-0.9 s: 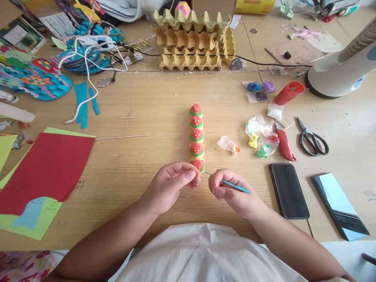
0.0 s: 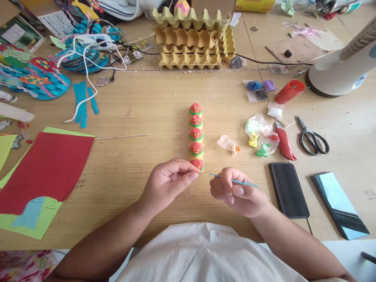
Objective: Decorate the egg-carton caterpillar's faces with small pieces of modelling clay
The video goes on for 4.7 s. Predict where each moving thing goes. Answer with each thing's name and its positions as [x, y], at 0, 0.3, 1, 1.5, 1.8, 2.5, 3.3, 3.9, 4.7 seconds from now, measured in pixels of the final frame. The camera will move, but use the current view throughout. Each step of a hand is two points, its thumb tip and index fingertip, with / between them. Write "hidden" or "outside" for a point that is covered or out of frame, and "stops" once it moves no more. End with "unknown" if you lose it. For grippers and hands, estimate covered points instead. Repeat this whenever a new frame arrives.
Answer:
blue sculpting tool: [234, 181] [232, 188] [232, 191] [231, 191] [232, 190] [231, 195] [232, 196] [232, 197] [232, 201]
thin strip of orange clay: [199, 173] [205, 183] [206, 188] [206, 189] [204, 185] [206, 184] [205, 185] [202, 186] [195, 186]
left hand: [196, 173]/[198, 173] [203, 184]/[206, 182] [205, 189]/[205, 187] [205, 193]/[206, 187] [200, 189]/[205, 180] [203, 186]/[207, 182] [203, 187]/[208, 185] [199, 183]/[210, 185] [192, 175]/[209, 181]
right hand: [233, 189]/[233, 193] [229, 202]/[229, 202] [230, 206]/[228, 206] [231, 207]/[231, 208] [232, 204]/[233, 205] [222, 211]/[224, 213] [223, 214]/[225, 216] [224, 215]/[225, 214] [220, 218]/[224, 220]

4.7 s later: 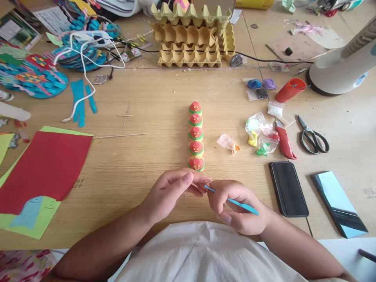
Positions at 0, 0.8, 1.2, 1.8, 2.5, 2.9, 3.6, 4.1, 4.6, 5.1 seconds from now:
blue sculpting tool: [231, 201] [236, 175] [230, 172] [223, 164] [219, 162] [220, 163] hidden hidden hidden hidden
thin strip of orange clay: [194, 185] [197, 169] [195, 162] [194, 156] [195, 165] [197, 172] stops
left hand: [191, 174]/[209, 180] [193, 171]/[196, 171] [192, 164]/[196, 162] [193, 157]/[194, 156] [196, 175]/[205, 166] [184, 177]/[196, 170] [188, 176]/[194, 172] [192, 182]/[196, 182] [185, 178]/[191, 179] [191, 180]/[193, 182]
right hand: [220, 217]/[223, 220] [219, 175]/[222, 183] [212, 166]/[213, 171] [209, 159]/[211, 164] [219, 160]/[220, 167] stops

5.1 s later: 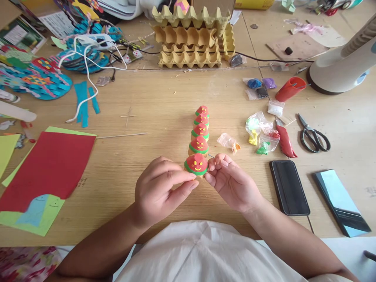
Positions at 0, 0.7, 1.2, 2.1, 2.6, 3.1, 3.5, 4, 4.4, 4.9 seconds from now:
blue sculpting tool: hidden [219, 167] [221, 168] [226, 163] [229, 161] [237, 187] [239, 180] [212, 200] stops
left hand: [192, 177]/[194, 179] [191, 171]/[189, 176] [191, 170]/[187, 176] [176, 148]/[176, 155] [188, 156]/[196, 160] [190, 160]/[199, 163] [190, 159]/[198, 160] [197, 162]/[209, 167] [195, 161]/[206, 167] [194, 160]/[207, 166]
right hand: [221, 159]/[222, 165] [211, 164]/[211, 169] [211, 164]/[211, 171] [219, 160]/[220, 166] [222, 157]/[222, 164] [228, 193]/[227, 203] [226, 176]/[224, 188] [203, 192]/[194, 186] [201, 190]/[197, 187] [202, 191]/[194, 187]

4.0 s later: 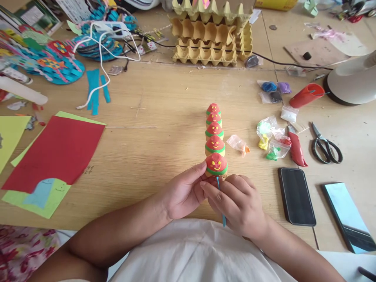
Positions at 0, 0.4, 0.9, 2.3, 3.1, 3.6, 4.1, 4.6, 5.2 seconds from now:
blue sculpting tool: [222, 201] [222, 200] [221, 201] [251, 175] stops
right hand: [211, 193]/[203, 185] [209, 190]/[205, 187] [210, 192]/[203, 186] [236, 171]/[237, 175] stops

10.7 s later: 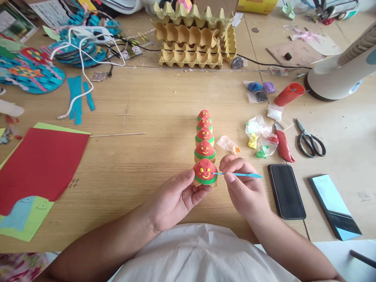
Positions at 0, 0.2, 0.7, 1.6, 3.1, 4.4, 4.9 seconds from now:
red and green egg-carton caterpillar: [204, 146] [204, 147] [204, 147] [205, 147] [202, 140] [197, 140] [197, 140]
blue sculpting tool: [237, 175] [237, 175] [236, 175] [237, 175] [224, 172] [215, 196] [217, 198]
left hand: [195, 169]/[203, 171] [195, 169]/[203, 171] [195, 170]/[204, 171] [195, 170]/[204, 170] [170, 152]/[180, 153] [166, 165]/[208, 154] [168, 173]/[213, 156]
right hand: [225, 174]/[227, 176] [224, 174]/[226, 177] [224, 174]/[226, 177] [223, 175]/[226, 177] [206, 175]/[214, 174] [199, 187]/[197, 186] [200, 188]/[198, 189]

